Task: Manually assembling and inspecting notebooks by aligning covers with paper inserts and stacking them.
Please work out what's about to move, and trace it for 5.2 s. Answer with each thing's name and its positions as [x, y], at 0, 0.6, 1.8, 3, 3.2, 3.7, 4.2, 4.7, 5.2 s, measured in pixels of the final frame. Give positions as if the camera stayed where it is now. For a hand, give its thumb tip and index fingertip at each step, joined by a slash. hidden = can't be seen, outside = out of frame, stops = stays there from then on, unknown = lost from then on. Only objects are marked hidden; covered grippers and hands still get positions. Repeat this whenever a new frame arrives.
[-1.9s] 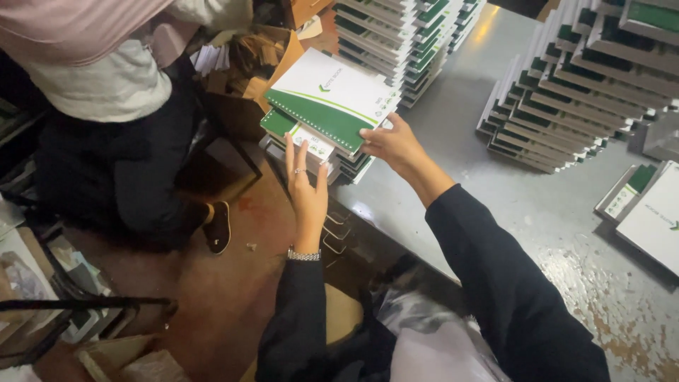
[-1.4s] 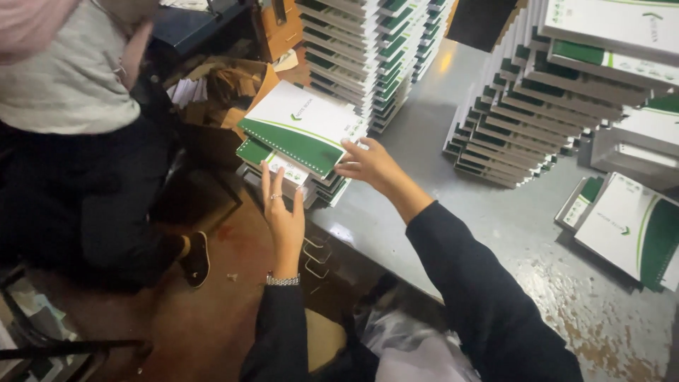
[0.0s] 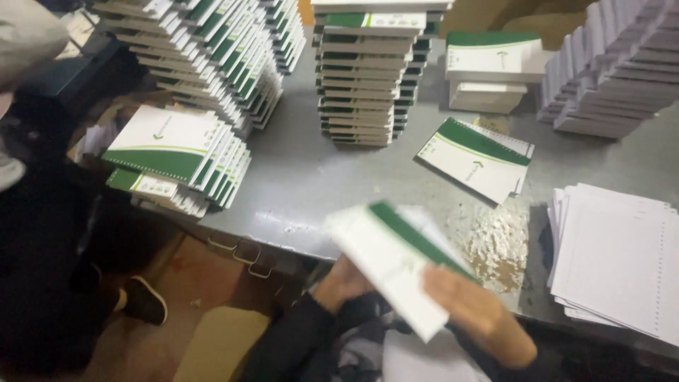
green and white front cover: [398, 265] [433, 260] [415, 264] [357, 236] stops
stack of punched lined pages: [426, 226] [372, 275] [471, 277] [420, 286] [387, 278] [343, 262] [443, 268] [438, 282] [438, 261]
plain white back cover: hidden hidden hidden [466, 248] [466, 263] [440, 252] [492, 249] stops
left hand: [356, 234]/[398, 256] [393, 277]/[400, 273] [364, 301]/[388, 271] [393, 273]/[396, 264] [361, 271]/[363, 262] [330, 253]/[336, 251] [413, 256]/[417, 247] [422, 273]/[431, 269] [417, 260]/[414, 252]
right hand: [434, 313]/[428, 284] [498, 288]/[488, 275] [480, 292]/[479, 276] [467, 296]/[470, 272] [491, 275]/[491, 257] [465, 236]/[464, 217] [479, 297]/[484, 266] [433, 338]/[424, 305] [463, 271]/[466, 257]

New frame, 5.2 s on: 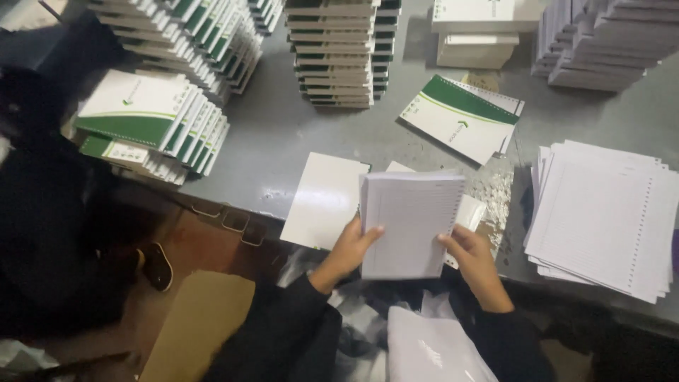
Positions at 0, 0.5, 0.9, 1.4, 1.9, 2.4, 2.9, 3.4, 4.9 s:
stack of punched lined pages: [411, 225] [430, 215] [434, 215] [421, 213] [411, 230] [419, 228] [414, 226] stops
left hand: [385, 224]/[385, 217] [408, 217]/[402, 216] [412, 217]/[407, 200] [406, 221]/[395, 217] [392, 223]/[385, 217] [402, 212]/[394, 200] [423, 209]/[427, 210] [436, 217]/[436, 222] [434, 217]/[436, 221]
right hand: [435, 234]/[442, 221] [456, 230]/[460, 212] [456, 227]/[469, 214] [443, 241]/[452, 224] [433, 248]/[444, 229] [437, 234]/[450, 218] [444, 232]/[443, 220] [435, 228]/[452, 206] [434, 229]/[451, 206]

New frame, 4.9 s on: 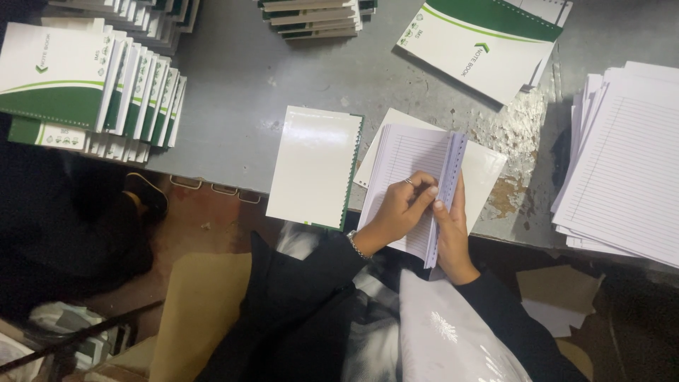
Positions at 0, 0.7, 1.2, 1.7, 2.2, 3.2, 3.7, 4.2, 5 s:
left hand: [438, 187]/[440, 190] [438, 184]/[441, 187] [439, 186]/[442, 175] [436, 186]/[441, 181] [441, 186]/[441, 181] [441, 187]/[441, 182] [440, 185]/[441, 180] [430, 182]/[438, 174] [439, 186]/[438, 172]

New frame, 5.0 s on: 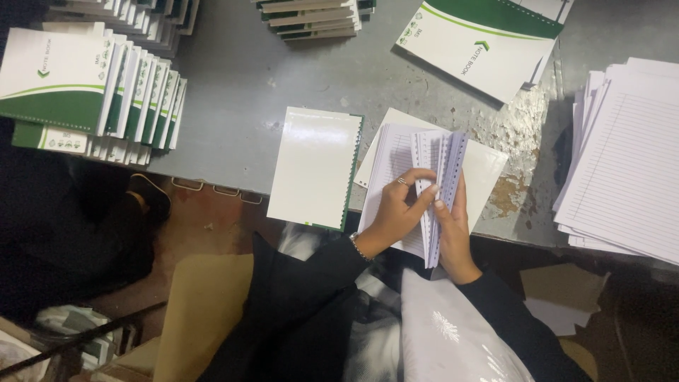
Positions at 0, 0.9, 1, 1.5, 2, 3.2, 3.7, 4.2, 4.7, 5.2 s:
stack of punched lined pages: [414, 190] [414, 191] [414, 191] [415, 193] [413, 198] [409, 203] [495, 192] [428, 193] [439, 194] [440, 195]
left hand: [436, 187]/[435, 173] [439, 188]/[437, 183] [438, 188]/[436, 183] [429, 185]/[427, 183] [410, 185]/[413, 166] [377, 225]/[394, 227] [379, 195]/[389, 166] [385, 187]/[371, 161] [381, 191]/[377, 158] [370, 181]/[376, 156]
right hand: [437, 199]/[460, 166] [436, 199]/[460, 165] [436, 200]/[460, 165] [435, 197]/[463, 163] [430, 232]/[437, 196] [443, 247]/[427, 224] [555, 219]/[560, 194] [467, 212]/[488, 181] [478, 206]/[496, 182] [487, 207]/[495, 185]

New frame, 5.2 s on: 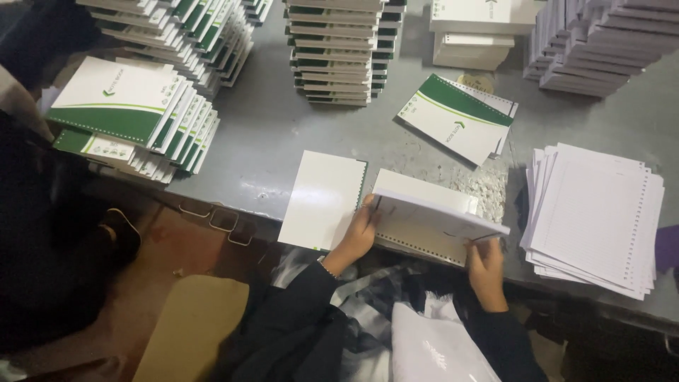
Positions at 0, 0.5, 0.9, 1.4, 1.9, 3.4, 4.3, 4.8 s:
green and white front cover: [323, 201] [323, 201] [323, 201] [323, 201] [323, 201] [317, 199] [422, 220] [428, 202]
stack of punched lined pages: [437, 223] [435, 228] [435, 216] [424, 212] stops
left hand: [379, 208]/[385, 189] [381, 212]/[385, 198] [378, 202]/[379, 194] [374, 212]/[370, 199] [371, 212]/[368, 201] [314, 248]/[327, 203] [335, 224]/[355, 207] [372, 195]/[370, 170]
right hand: [471, 242]/[476, 225] [475, 248]/[475, 233] [478, 238]/[485, 223] [460, 239]/[471, 228] [460, 240]/[472, 230] [468, 241]/[464, 225] [482, 244]/[488, 223] [470, 217]/[496, 192]

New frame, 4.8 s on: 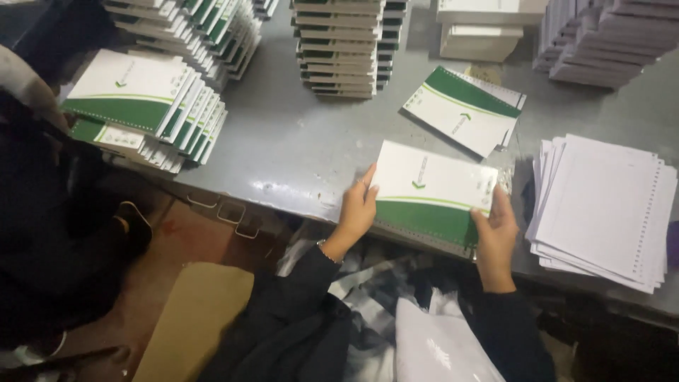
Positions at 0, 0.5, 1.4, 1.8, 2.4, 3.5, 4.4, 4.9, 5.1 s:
green and white front cover: [433, 196] [432, 203] [430, 204] [426, 205] [417, 229] [427, 211] [399, 206] [293, 196] [194, 153]
stack of punched lined pages: [424, 240] hidden hidden hidden hidden [433, 198] [396, 194] hidden hidden
left hand: [376, 188]/[374, 164] [379, 195]/[377, 172] [379, 196]/[377, 174] [372, 200]/[363, 179] [358, 229]/[353, 206] [362, 205]/[369, 194] [371, 203]/[366, 185] [239, 176]/[236, 144] [98, 162]/[90, 145]
right hand: [474, 211]/[502, 185] [468, 219]/[493, 196] [465, 221]/[490, 195] [477, 227]/[513, 212] [469, 265]/[502, 255] [462, 236]/[470, 222] [433, 217]/[422, 209] [311, 197]/[310, 177] [213, 152]/[217, 142]

